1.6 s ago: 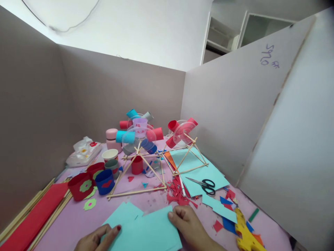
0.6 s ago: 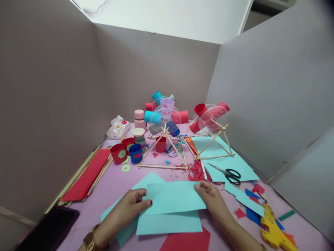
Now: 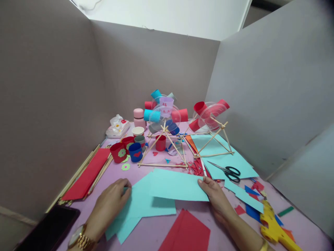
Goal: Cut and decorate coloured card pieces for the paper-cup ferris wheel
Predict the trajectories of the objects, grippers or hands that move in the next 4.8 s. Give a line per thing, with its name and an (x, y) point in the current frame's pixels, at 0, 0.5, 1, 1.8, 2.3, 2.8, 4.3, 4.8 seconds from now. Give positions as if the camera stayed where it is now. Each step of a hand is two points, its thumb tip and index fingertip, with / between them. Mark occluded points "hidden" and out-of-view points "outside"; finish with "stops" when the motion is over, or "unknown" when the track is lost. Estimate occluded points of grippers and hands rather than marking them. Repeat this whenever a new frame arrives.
turquoise card strip: (179, 187) (178, 186) (178, 188) (177, 190) (177, 195) (175, 202) stops
turquoise card strip: (146, 205) (140, 202) (131, 212) (127, 215) (98, 212) stops
turquoise card strip: (131, 202) (131, 212) (123, 222) (121, 226) (100, 225) stops
turquoise card strip: (128, 227) (128, 227) (132, 230) (131, 235) hidden hidden (90, 238) (90, 238)
green paper flower: (126, 167) (126, 167) (126, 167) (126, 167) (126, 167) (125, 168) (163, 201) (164, 199)
left hand: (129, 189)/(131, 192) (140, 200)/(135, 192) (138, 204)/(134, 198) (136, 199)/(136, 193) (115, 173)/(115, 175) (126, 167)/(123, 169) (159, 197)/(160, 202) (159, 194)/(160, 199)
right hand: (198, 179)/(198, 184) (197, 180)/(197, 184) (196, 181)/(197, 186) (195, 184)/(195, 187) (194, 186)/(195, 190) (192, 189)/(195, 195) (191, 188)/(195, 193) (191, 188)/(195, 193)

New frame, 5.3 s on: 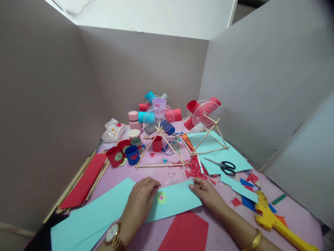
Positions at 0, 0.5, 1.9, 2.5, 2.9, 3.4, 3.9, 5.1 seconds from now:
green paper flower: (161, 198) (162, 199) (161, 201) (161, 201) (162, 199) (161, 199) (159, 191) (173, 193)
green paper flower: (123, 162) (123, 162) (122, 162) (127, 179) stops
left hand: (158, 190)/(162, 192) (160, 195)/(161, 196) (125, 167)/(123, 164) (126, 177)/(128, 178) (160, 199)/(161, 197) (161, 194)/(160, 200) (158, 189)/(158, 194) (169, 191)/(171, 194)

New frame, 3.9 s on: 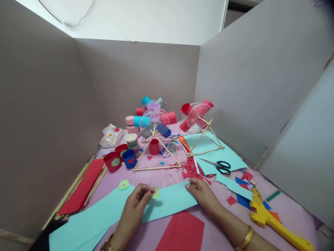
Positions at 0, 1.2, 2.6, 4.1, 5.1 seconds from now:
turquoise card strip: (168, 201) (171, 198) (168, 208) (167, 200) (167, 200)
turquoise card strip: (93, 218) (93, 218) (93, 218) (149, 215) (155, 216)
green paper flower: (155, 193) (169, 195) (173, 197) stops
green paper flower: (124, 185) (124, 185) (122, 188) (145, 201) (157, 202)
left hand: (154, 191)/(154, 196) (165, 193)/(167, 196) (123, 186)/(121, 188) (143, 195)/(144, 200) (157, 200)/(160, 205)
right hand: (186, 186)/(192, 191) (184, 185)/(191, 190) (192, 181)/(192, 180) (157, 177)/(159, 177) (157, 179)/(159, 178)

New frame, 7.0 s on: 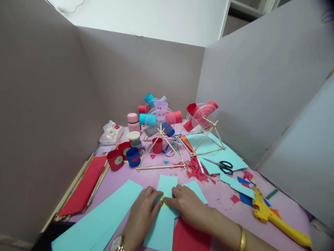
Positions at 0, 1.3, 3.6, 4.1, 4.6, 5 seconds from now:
turquoise card strip: (99, 220) (99, 220) (99, 220) (99, 220) (99, 220) (95, 230)
green paper flower: hidden hidden hidden hidden (118, 157) (107, 169)
red cup with flower: (125, 149) (124, 152) (113, 144) stops
left hand: (161, 198)/(165, 195) (121, 154)/(118, 150) (125, 157)/(124, 154) (127, 161)/(126, 158) (119, 154)/(119, 153) (105, 167)/(109, 167)
right hand: (174, 202)/(165, 200) (162, 199)/(153, 198) unknown

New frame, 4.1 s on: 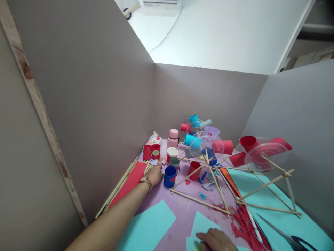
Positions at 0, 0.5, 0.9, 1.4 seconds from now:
turquoise card strip: (146, 227) (146, 227) (138, 235) (138, 238)
green paper flower: hidden (159, 167) (152, 177) (145, 187)
left hand: (164, 173)/(163, 169) (161, 164)/(160, 163) (152, 174)/(153, 175) (143, 185)/(144, 187)

